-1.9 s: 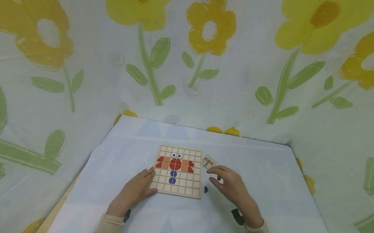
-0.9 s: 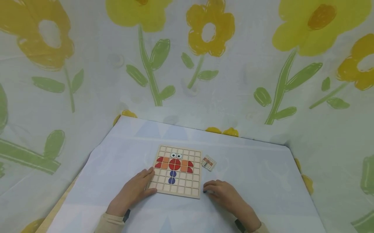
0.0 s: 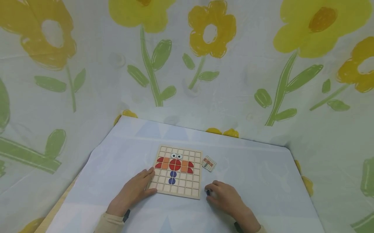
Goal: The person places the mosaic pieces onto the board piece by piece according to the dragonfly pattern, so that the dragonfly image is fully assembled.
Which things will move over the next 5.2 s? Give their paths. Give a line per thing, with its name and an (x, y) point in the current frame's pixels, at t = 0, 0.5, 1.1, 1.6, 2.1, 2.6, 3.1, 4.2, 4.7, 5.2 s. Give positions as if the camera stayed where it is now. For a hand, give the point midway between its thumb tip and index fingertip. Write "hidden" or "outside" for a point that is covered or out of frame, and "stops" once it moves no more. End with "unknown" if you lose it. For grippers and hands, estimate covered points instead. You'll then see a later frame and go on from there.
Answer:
blue semicircle mosaic piece: (208, 192) (208, 195) (208, 194) (195, 188) (176, 183) (168, 186) hidden (169, 188) stops
right hand: (205, 196) (207, 198) (207, 197) (193, 190) (174, 185) (165, 189) (165, 191) (176, 190) (208, 188) (231, 193)

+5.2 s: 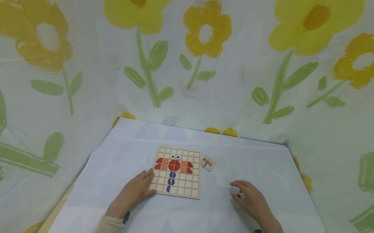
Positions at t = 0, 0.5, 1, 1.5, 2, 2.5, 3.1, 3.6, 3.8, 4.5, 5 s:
blue semicircle mosaic piece: (238, 196) (238, 196) (239, 197) (239, 197) (234, 192) (222, 190) (209, 188) (199, 183) (194, 182) (180, 178) (174, 186)
right hand: (230, 192) (239, 198) (238, 201) (237, 201) (232, 196) (221, 194) (207, 191) (196, 185) (191, 184) (177, 180) (170, 190)

